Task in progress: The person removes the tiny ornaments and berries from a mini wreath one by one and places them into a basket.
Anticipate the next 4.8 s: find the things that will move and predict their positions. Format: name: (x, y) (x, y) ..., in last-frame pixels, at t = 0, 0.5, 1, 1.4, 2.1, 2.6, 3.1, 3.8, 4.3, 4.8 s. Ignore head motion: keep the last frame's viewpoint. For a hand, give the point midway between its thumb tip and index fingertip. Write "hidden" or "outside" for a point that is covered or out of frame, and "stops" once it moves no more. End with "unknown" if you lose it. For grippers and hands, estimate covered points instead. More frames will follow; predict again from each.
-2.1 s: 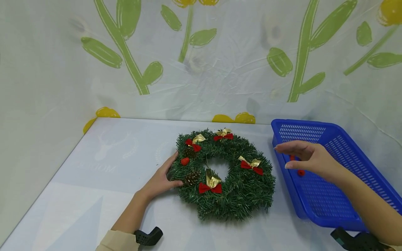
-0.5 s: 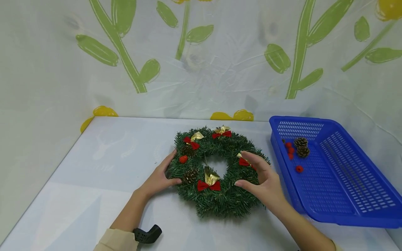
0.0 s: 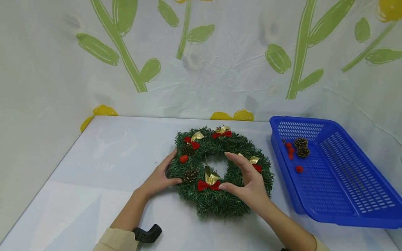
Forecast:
right hand: (223, 171) (207, 172) (193, 174) (187, 175) (184, 178) (184, 177) (186, 175) (186, 175) (188, 174) (190, 173)

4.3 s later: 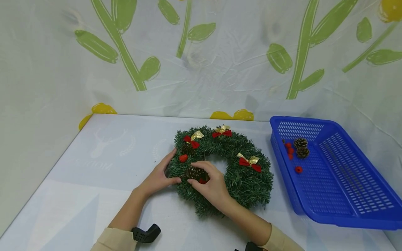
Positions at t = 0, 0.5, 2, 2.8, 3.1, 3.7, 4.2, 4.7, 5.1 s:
brown pine cone with white tips: (196, 173) (198, 172) (210, 166) (220, 172) (230, 174) (249, 173) (263, 165) (280, 154) (289, 151)
right hand: (188, 174) (190, 172) (205, 168) (219, 176) (228, 177) (247, 176) (262, 166) (283, 154) (293, 151)

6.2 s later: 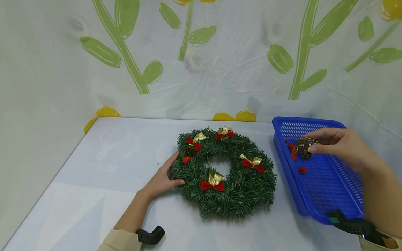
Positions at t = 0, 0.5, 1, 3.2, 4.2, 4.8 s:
brown pine cone with white tips: (307, 145) (311, 141) (314, 139) (312, 162) stops
right hand: (307, 144) (313, 142) (317, 140) (315, 165) (319, 150) (320, 143)

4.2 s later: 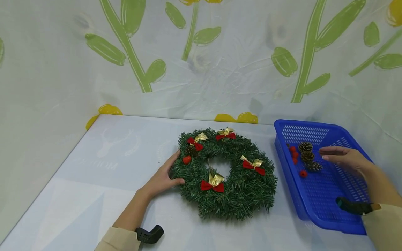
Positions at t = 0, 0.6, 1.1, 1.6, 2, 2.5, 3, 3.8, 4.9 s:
right hand: (320, 154) (322, 147) (316, 140) (311, 135) (306, 134) (288, 144) (271, 151) (242, 161) (192, 162)

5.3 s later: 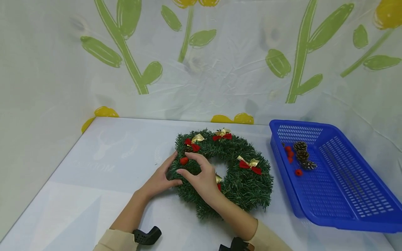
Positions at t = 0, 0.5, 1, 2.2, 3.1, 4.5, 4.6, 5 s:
red berry ornament: (184, 160) (184, 160) (184, 160) (185, 163) (189, 163) (213, 171) (216, 170) (231, 167)
right hand: (180, 163) (180, 163) (180, 162) (180, 164) (187, 165) (212, 171) (215, 171) (231, 167)

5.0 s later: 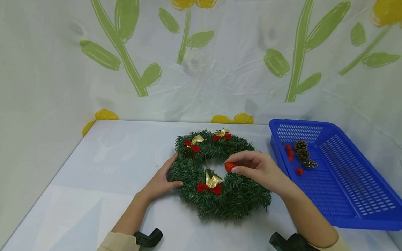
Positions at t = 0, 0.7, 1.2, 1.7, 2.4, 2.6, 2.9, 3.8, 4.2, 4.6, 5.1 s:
red berry ornament: (230, 166) (262, 159) (284, 160) (299, 156) (303, 152) (301, 154) (296, 157) (295, 166) (296, 170) stops
right hand: (230, 166) (264, 158) (285, 160) (301, 156) (304, 153) (302, 155) (296, 159) (290, 171) (291, 167) (293, 159) (296, 153)

